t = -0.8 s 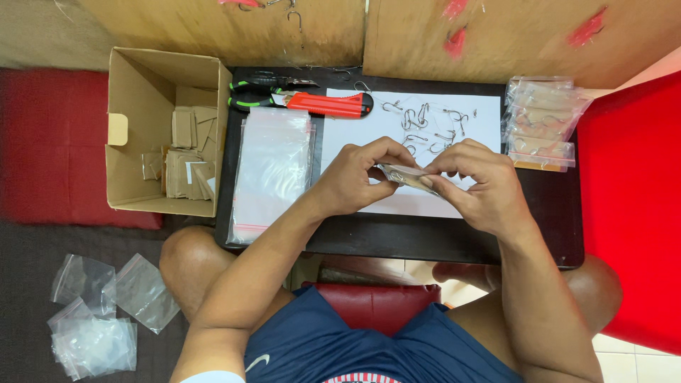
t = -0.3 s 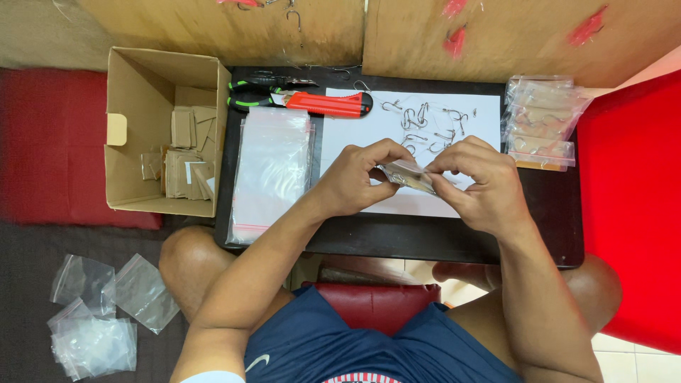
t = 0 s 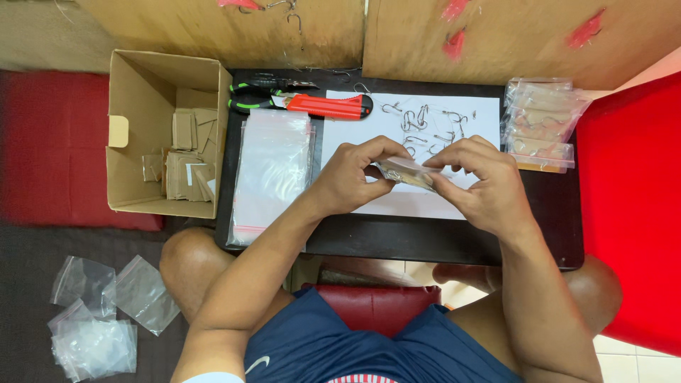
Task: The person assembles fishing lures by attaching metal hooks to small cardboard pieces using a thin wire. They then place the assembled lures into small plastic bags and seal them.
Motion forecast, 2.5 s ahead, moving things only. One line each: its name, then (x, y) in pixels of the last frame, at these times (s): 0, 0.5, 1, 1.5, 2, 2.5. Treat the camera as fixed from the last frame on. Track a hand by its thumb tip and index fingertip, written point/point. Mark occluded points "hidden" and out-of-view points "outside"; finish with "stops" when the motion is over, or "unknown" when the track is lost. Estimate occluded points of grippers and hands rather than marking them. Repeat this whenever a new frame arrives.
left hand: (393, 179)/(406, 157) (390, 174)/(403, 154) (386, 170)/(396, 150) (385, 169)/(398, 145) (400, 186)/(420, 144) (399, 190)/(423, 139)
right hand: (426, 173)/(428, 167) (427, 170)/(430, 164) (435, 168)/(438, 160) (442, 161)/(441, 161) (420, 174)/(423, 170) (418, 178)/(418, 169)

